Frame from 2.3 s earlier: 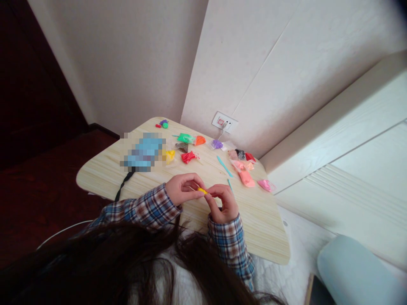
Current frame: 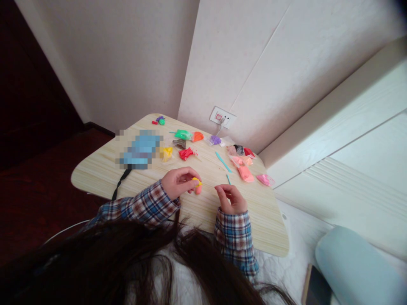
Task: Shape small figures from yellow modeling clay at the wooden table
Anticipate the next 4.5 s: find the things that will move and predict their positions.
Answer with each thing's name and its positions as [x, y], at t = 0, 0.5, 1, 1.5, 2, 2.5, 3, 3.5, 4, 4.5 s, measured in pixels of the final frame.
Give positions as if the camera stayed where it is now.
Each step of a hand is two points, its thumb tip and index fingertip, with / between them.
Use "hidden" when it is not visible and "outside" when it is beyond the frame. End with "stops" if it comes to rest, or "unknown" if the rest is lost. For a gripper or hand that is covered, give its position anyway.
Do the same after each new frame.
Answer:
small yellow clay piece: [197, 180] [197, 179] [197, 180] [197, 180] [197, 180] [198, 181] [201, 189] [200, 190] [199, 188] [197, 183]
left hand: [203, 184]/[200, 182] [201, 183]/[201, 182] [202, 184]/[201, 182] [202, 184]/[201, 182] [203, 185]/[200, 183] [203, 186]/[200, 183] [206, 195]/[202, 188] [204, 197]/[202, 189] [204, 197]/[201, 190] [203, 190]/[198, 184]
right hand: [219, 188]/[217, 188] [219, 188]/[216, 188] [215, 189]/[212, 192] [216, 189]/[211, 189] [213, 192]/[208, 190] [219, 188]/[215, 187] [208, 192]/[206, 190] [209, 192]/[206, 192] [208, 193]/[207, 194] [223, 188]/[220, 189]

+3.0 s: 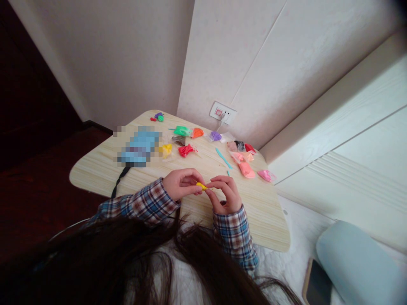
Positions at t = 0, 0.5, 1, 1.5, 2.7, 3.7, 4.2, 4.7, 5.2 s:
small yellow clay piece: [201, 186] [200, 187] [199, 185] [197, 180] stops
right hand: [208, 189]/[206, 187] [209, 189]/[206, 188] [208, 189]/[207, 191] [223, 184]/[221, 185] [218, 185]/[217, 186] [216, 188]/[215, 189] [214, 187]/[214, 189] [211, 186]/[207, 187] [214, 188]/[210, 186]

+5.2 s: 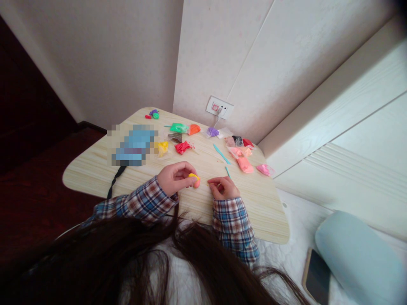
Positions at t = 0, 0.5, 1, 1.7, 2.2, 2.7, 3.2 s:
left hand: [200, 182]/[195, 177] [201, 183]/[195, 177] [202, 183]/[195, 177] [201, 189]/[197, 182] [202, 190]/[199, 183] [201, 188]/[197, 182] [201, 185]/[196, 180]
right hand: [212, 184]/[208, 183] [214, 183]/[209, 183] [216, 181]/[210, 180] [204, 185]/[202, 184] [203, 186]/[203, 187] [205, 184]/[204, 187] [208, 182]/[207, 184]

